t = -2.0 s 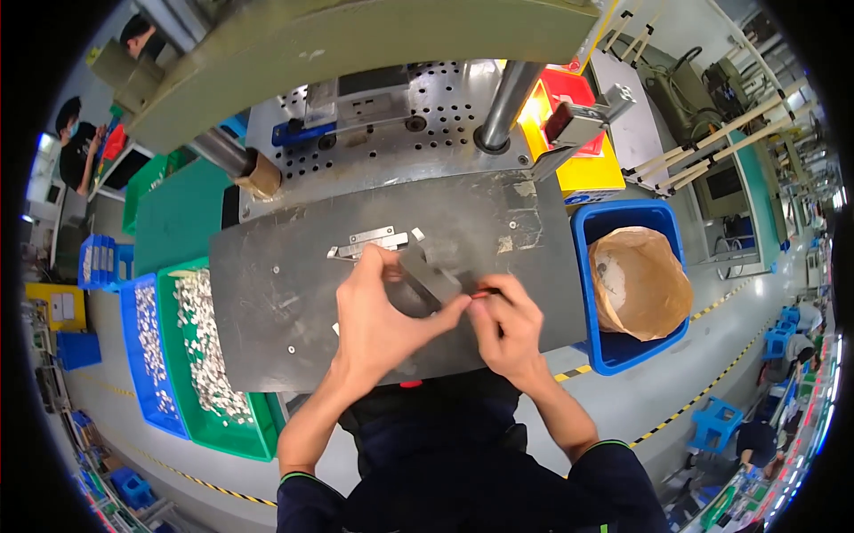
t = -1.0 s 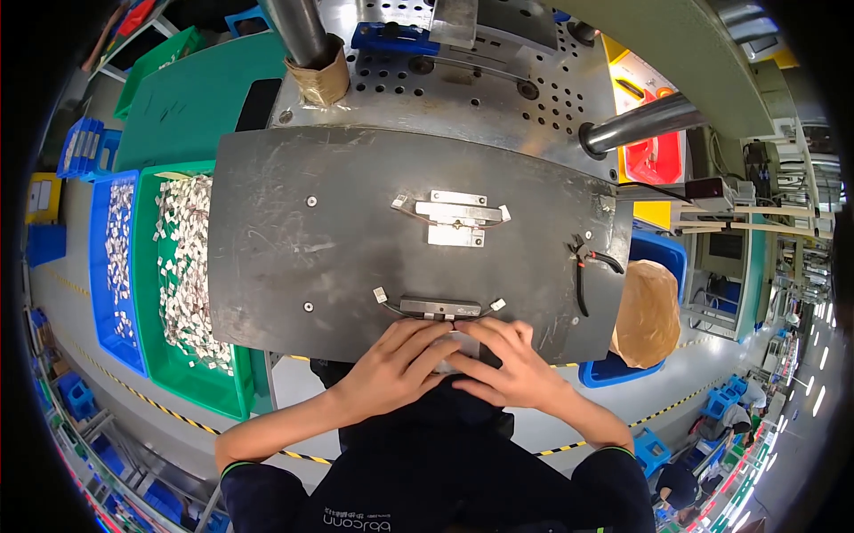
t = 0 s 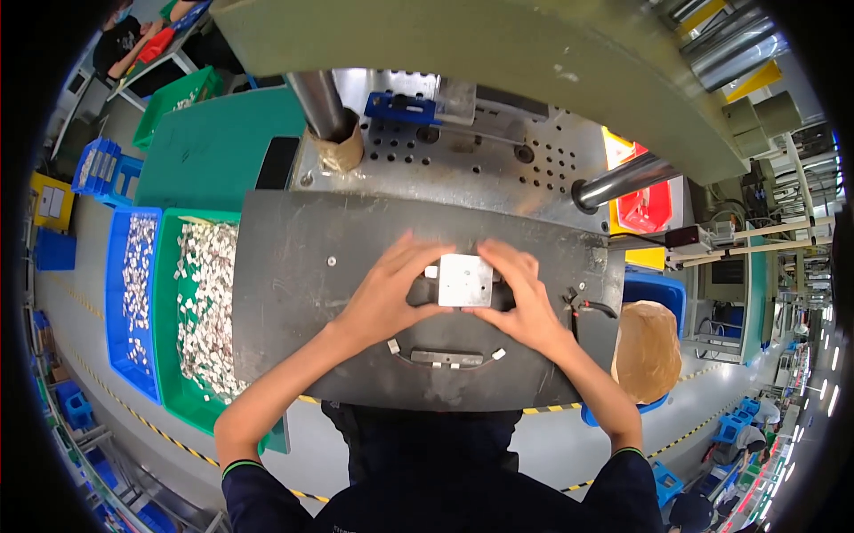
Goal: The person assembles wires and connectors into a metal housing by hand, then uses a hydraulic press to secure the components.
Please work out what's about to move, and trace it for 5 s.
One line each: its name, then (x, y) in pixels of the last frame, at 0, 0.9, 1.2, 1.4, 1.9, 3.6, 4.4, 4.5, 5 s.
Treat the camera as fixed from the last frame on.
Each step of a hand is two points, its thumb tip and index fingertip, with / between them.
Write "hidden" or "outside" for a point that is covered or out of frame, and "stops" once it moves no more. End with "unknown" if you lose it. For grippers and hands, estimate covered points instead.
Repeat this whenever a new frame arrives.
narrow steel holder bar: (447, 357) (447, 357) (447, 357) (447, 357) (447, 357) (447, 357) (458, 354) (466, 348) (468, 345)
short wire with white connectors: (411, 362) (411, 362) (411, 362) (411, 362) (411, 362) (409, 397) (452, 394) (453, 382) (451, 377)
left hand: (446, 305)/(452, 254) (473, 152)/(469, 122) (435, 246)/(445, 239) (436, 245)/(444, 241) (409, 324)/(412, 312) (388, 397)/(389, 392) (434, 364)/(437, 353) (441, 361)/(442, 350) (449, 361)/(443, 354)
right hand: (469, 309)/(479, 252) (516, 124)/(527, 102) (506, 116)/(516, 98) (515, 98)/(518, 85) (505, 240)/(509, 229) (437, 448)/(431, 446) (457, 376)/(461, 369) (462, 365)/(472, 363) (468, 353)/(484, 356)

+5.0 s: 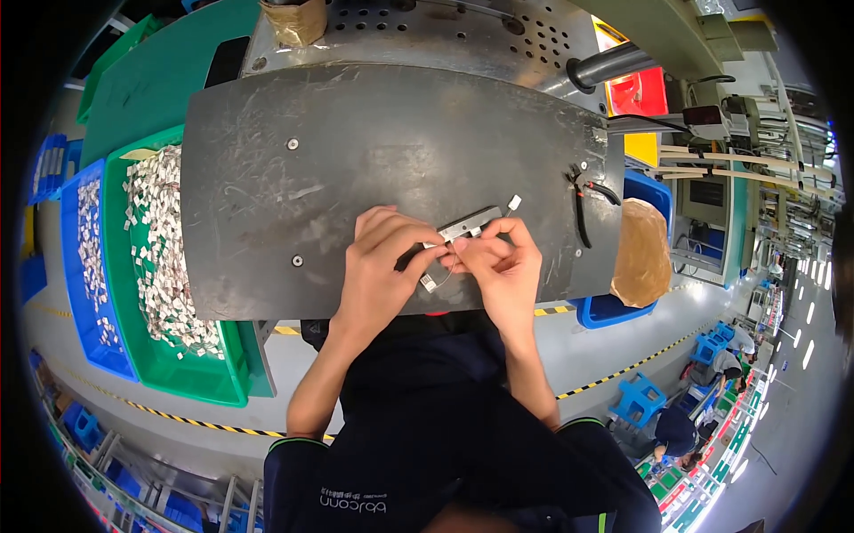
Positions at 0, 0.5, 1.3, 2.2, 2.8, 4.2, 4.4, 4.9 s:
narrow steel holder bar: (464, 225) (463, 231) (458, 222) (451, 229) (450, 188) (441, 112) stops
short wire with white connectors: (446, 268) (449, 263) (449, 263) (442, 266) (425, 224) (422, 122) stops
short wire with white connectors: (499, 220) (495, 233) (517, 247) (495, 258) (484, 220) (476, 108) (476, 105) (484, 106)
left hand: (441, 249)/(434, 241) (439, 247)/(429, 237) (438, 241)/(429, 233) (432, 243)/(425, 234) (443, 200)/(439, 187) (419, 132)/(419, 121) stops
right hand: (462, 238)/(481, 241) (521, 233)/(522, 224) (492, 233)/(490, 226) (474, 248)/(470, 216) (459, 198)/(459, 182) (452, 134)/(459, 123) (454, 129)/(457, 120) (462, 132)/(468, 121)

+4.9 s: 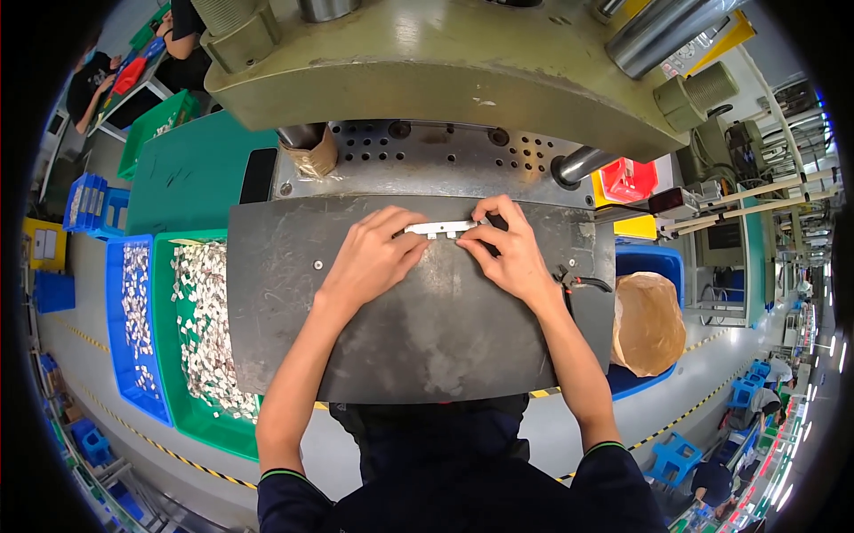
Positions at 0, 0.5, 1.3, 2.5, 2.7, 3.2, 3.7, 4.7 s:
left hand: (421, 246)/(420, 239) (394, 247)/(395, 239) (421, 246)/(422, 237) (427, 244)/(424, 234) stops
right hand: (462, 243)/(466, 233) (484, 243)/(490, 234) (462, 247)/(465, 238) (456, 244)/(461, 235) stops

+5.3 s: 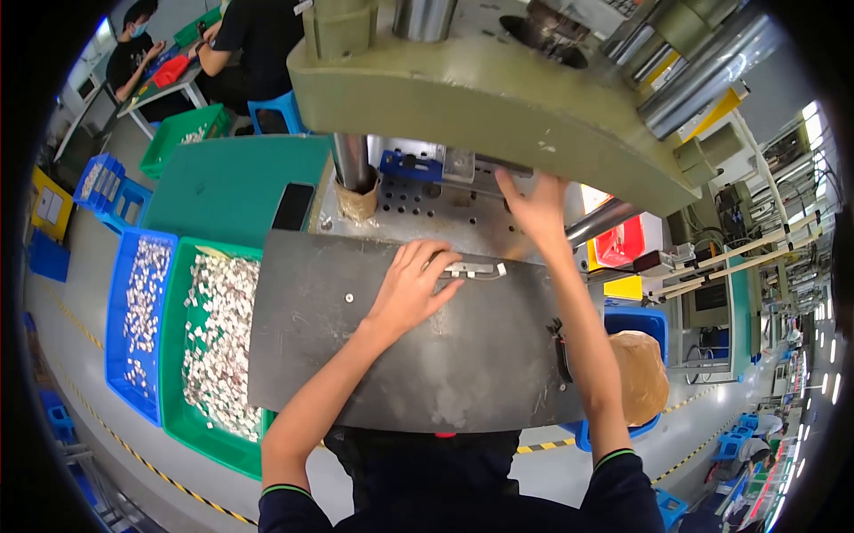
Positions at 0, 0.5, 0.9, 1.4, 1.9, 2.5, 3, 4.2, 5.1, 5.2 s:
square steel upper die block: hidden (493, 205) (466, 338) (543, 291) (556, 287) stops
narrow steel holder bar: hidden hidden hidden (456, 304) (459, 305) (450, 361) stops
narrow steel holder bar: (466, 268) (466, 268) (466, 268) (466, 268) (466, 268) (466, 268) (465, 269) (460, 307) stops
short wire with white connectors: (442, 279) (437, 275) (437, 275) (437, 275) (437, 275) (437, 275) (451, 275) (435, 313) stops
short wire with white connectors: (487, 278) (487, 278) (487, 278) (487, 278) (487, 278) (487, 278) (474, 277) (479, 318) stops
left hand: (454, 281)/(455, 262) (418, 310)/(418, 293) (433, 355)/(443, 323) (433, 333)/(432, 299) (424, 313)/(436, 297) (424, 361)/(428, 353) (431, 278)/(446, 267) (429, 320)/(450, 303) (450, 332)/(465, 322) (451, 332)/(465, 322)
right hand: (504, 177)/(527, 145) (474, 226)/(497, 190) (451, 358)/(461, 316) (524, 309)/(549, 278) (480, 316)/(471, 297) (475, 367)/(471, 354) (486, 278)/(477, 263) (478, 321)/(466, 302) (480, 320)/(472, 297) (480, 321)/(472, 297)

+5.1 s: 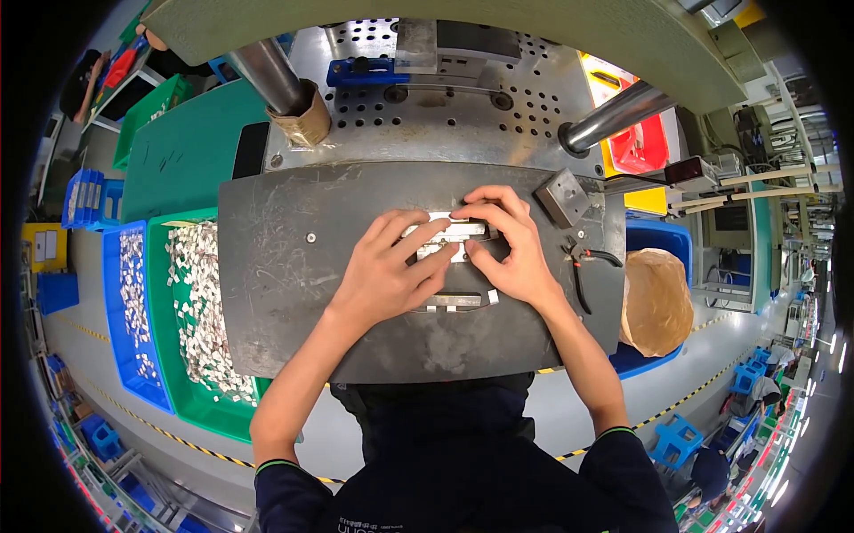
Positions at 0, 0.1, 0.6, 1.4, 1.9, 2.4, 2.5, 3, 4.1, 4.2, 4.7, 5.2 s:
square steel upper die block: (563, 199) (563, 199) (563, 199) (563, 199) (563, 199) (563, 199) (553, 201) (546, 245) (451, 365) (459, 356) (458, 352) (447, 235)
black and red cutting pliers: (583, 264) (583, 264) (583, 264) (583, 264) (583, 264) (582, 270) (583, 272) (570, 295) (655, 308) (637, 286) (589, 260) (589, 260)
left hand: (436, 262)/(452, 249) (438, 261)/(452, 249) (419, 246)/(438, 223) (421, 238)/(429, 221) (424, 235)/(429, 222) (520, 219)/(535, 186) (537, 211)/(561, 179) (543, 263)/(538, 216) (448, 385)/(461, 344) (450, 374)/(464, 335) (448, 370)/(443, 315) (435, 265)/(437, 204)
right hand: (473, 243)/(458, 217) (472, 244)/(458, 217) (475, 244)/(462, 206) (457, 248)/(447, 225) (449, 239)/(440, 219) (564, 280)/(582, 252) (569, 284)/(585, 263) (563, 303)/(549, 319) (658, 304)/(648, 307) (631, 285)/(635, 277) (469, 368)/(455, 348) (458, 273)/(442, 233)

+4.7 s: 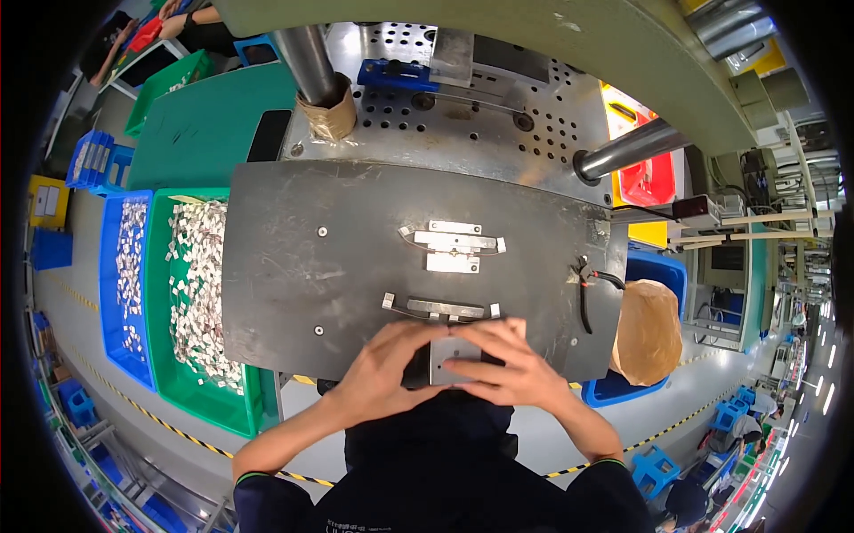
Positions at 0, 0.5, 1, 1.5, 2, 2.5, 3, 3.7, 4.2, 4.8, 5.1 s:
square steel upper die block: (455, 361) (457, 245) (473, 227) hidden hidden hidden hidden hidden hidden hidden hidden
short wire with white connectors: (407, 313) (407, 313) (407, 313) (407, 313) (407, 313) (407, 313) (407, 313) (407, 313) (411, 308) (359, 348) hidden
short wire with white connectors: (476, 320) (476, 320) (476, 320) (476, 320) (476, 320) (476, 320) (476, 320) (476, 320) (481, 315) (387, 340) hidden
left hand: (442, 378)/(444, 323) (441, 273)/(450, 214) (453, 254)/(472, 202) (498, 84)/(496, 49) (445, 225)/(455, 221) (447, 228)/(455, 223) (342, 407)/(333, 405) (367, 382)/(365, 380) (421, 314)/(419, 306) (380, 342)/(376, 330) (106, 293)/(102, 288)
right hand: (462, 378)/(451, 357) (462, 283)/(451, 243) (474, 261)/(487, 206) (509, 85)/(514, 62) (506, 76)/(519, 62) (506, 54)/(512, 36) (534, 412)/(533, 406) (494, 398)/(495, 402) (461, 317)/(464, 313) (432, 338)/(431, 331) (417, 335)/(415, 332)

